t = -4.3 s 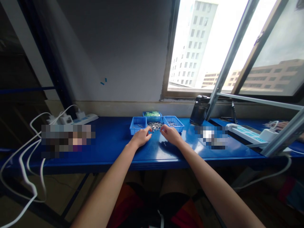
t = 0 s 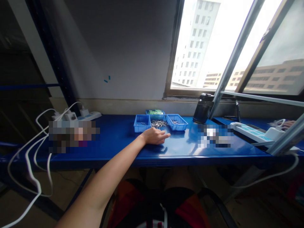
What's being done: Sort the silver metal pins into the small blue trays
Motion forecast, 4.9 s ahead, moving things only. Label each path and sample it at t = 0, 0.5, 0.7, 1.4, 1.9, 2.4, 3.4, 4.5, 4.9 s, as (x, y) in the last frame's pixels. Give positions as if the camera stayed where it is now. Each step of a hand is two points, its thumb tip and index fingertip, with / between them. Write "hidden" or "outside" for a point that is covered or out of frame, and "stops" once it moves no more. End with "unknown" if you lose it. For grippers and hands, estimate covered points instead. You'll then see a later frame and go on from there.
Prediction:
left hand: (163, 138)/(168, 135) (162, 136)/(163, 135) (161, 135)/(161, 135) (159, 133)/(157, 132) stops

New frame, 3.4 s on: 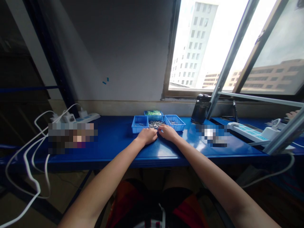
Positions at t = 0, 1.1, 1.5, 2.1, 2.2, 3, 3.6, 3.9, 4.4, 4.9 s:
right hand: (160, 131)/(158, 131) (162, 129)/(162, 130) (162, 129)/(162, 131) (165, 129)/(163, 129) (166, 129)/(163, 129) (159, 133)/(157, 132) stops

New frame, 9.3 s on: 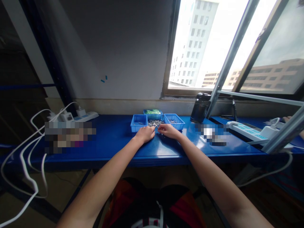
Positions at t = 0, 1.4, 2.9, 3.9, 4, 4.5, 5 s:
small bunch of silver metal pins: (159, 129) (160, 128) (168, 118) hidden hidden hidden hidden
right hand: (159, 131)/(158, 132) (159, 128)/(161, 131) (168, 120)/(166, 118) (157, 131)/(154, 129) (156, 132)/(154, 131) (157, 130)/(156, 131) (157, 129)/(157, 132)

